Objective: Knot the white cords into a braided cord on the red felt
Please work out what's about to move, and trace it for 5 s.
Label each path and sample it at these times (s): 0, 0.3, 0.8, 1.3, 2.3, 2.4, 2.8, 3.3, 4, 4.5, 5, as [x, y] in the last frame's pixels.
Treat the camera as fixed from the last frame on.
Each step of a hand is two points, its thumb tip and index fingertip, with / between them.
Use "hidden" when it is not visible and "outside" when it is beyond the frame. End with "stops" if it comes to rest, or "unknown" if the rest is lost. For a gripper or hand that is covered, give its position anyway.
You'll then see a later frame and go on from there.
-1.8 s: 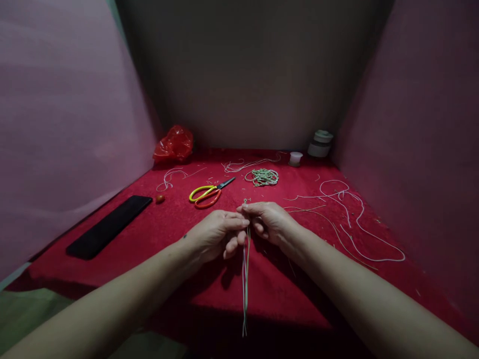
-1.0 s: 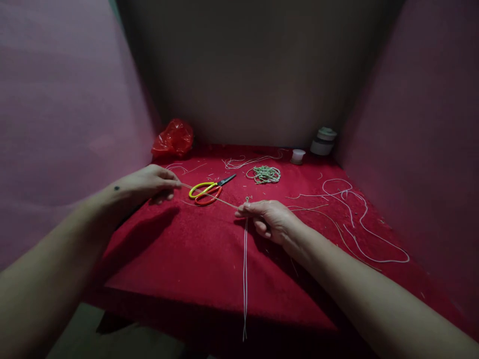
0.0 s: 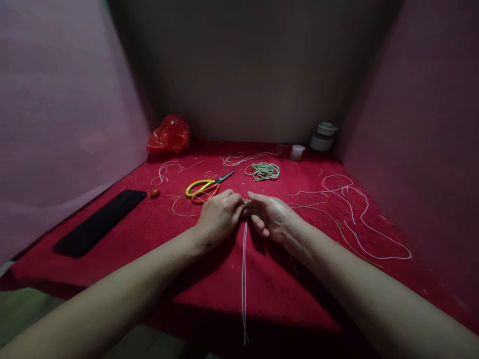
right hand: [251, 194]/[246, 205] [250, 203]/[246, 208] [249, 209]/[248, 214] [250, 211]/[253, 214] [250, 219]/[248, 228] [249, 211]/[252, 219] [249, 199]/[251, 205] [247, 196]/[249, 200] [292, 208]/[294, 213] [273, 173]/[275, 174] [254, 175]/[253, 172]

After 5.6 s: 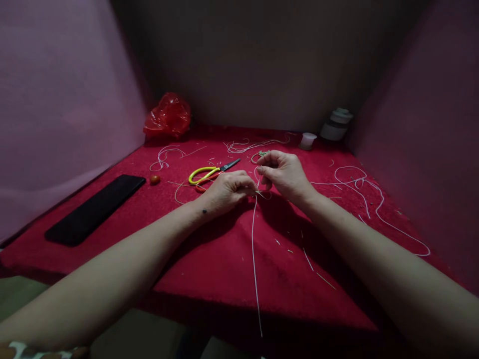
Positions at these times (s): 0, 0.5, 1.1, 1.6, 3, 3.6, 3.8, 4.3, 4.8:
right hand: [257, 168]/[258, 166] [258, 172]/[257, 168] [259, 171]/[254, 170] [262, 172]/[254, 168] [273, 188]/[262, 188] [258, 198]/[254, 201] [258, 196]/[257, 197] [262, 194]/[260, 196] [263, 194]/[261, 199]

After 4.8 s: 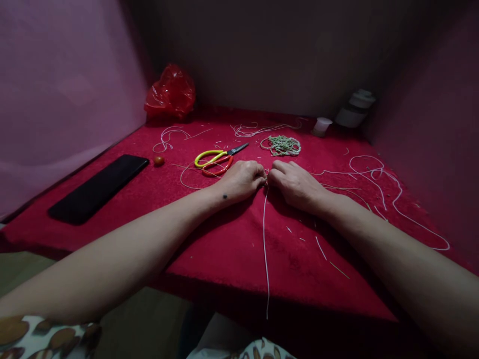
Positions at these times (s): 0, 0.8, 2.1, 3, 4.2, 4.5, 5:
right hand: [273, 180]/[270, 185] [277, 177]/[274, 183] [316, 188]/[327, 193] [307, 149]/[306, 153] [277, 219]/[267, 221] [273, 185]/[266, 180] [270, 184]/[268, 186]

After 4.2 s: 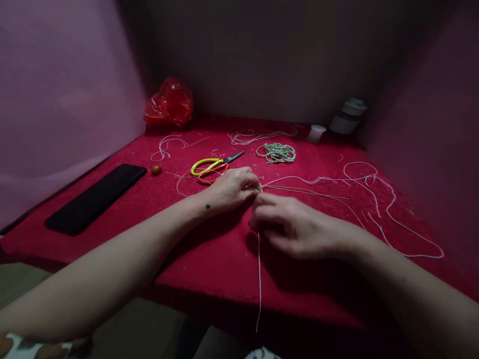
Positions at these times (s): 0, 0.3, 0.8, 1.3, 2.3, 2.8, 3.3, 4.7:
left hand: [258, 190]/[258, 195] [257, 191]/[258, 195] [256, 189]/[252, 190] [249, 188]/[252, 186] [273, 207]/[269, 215] [241, 178]/[245, 179] [246, 174]/[249, 175] [258, 178]/[262, 179]
right hand: [270, 228]/[260, 230] [268, 193]/[261, 188] [265, 192]/[263, 194] [263, 195]/[261, 195] [263, 196]/[261, 197] [263, 194]/[262, 196] [266, 194]/[264, 198] [260, 188]/[263, 195]

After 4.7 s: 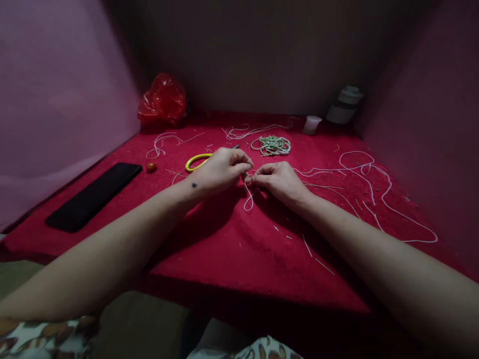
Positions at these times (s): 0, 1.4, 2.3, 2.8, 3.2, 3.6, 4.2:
left hand: [250, 170]/[255, 172] [244, 190]/[242, 191] [241, 186]/[235, 193] unknown
right hand: [253, 180]/[256, 188] [257, 181]/[256, 186] [254, 181]/[256, 187] [257, 183]/[253, 185] [255, 184]/[252, 184] [261, 186]/[251, 185] [281, 168]/[275, 170]

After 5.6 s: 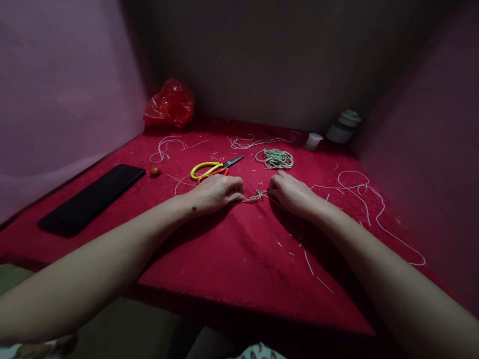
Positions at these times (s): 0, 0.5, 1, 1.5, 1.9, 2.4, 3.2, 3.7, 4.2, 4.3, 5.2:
left hand: [243, 198]/[240, 197] [243, 198]/[239, 201] [240, 212]/[233, 217] [238, 218]/[233, 222] [250, 202]/[244, 203] [250, 199]/[249, 204] [251, 197]/[248, 201] [242, 201]/[239, 204] [253, 196]/[250, 196] [254, 192]/[250, 197] [258, 191]/[256, 198]
right hand: [269, 190]/[271, 192] [281, 198]/[279, 201] [287, 211]/[293, 219] [299, 224]/[308, 238] [272, 204]/[273, 204] [267, 200]/[266, 203] [268, 197]/[265, 200] [274, 200]/[273, 203] [265, 199]/[265, 198] [265, 195]/[263, 198] [260, 193]/[263, 199]

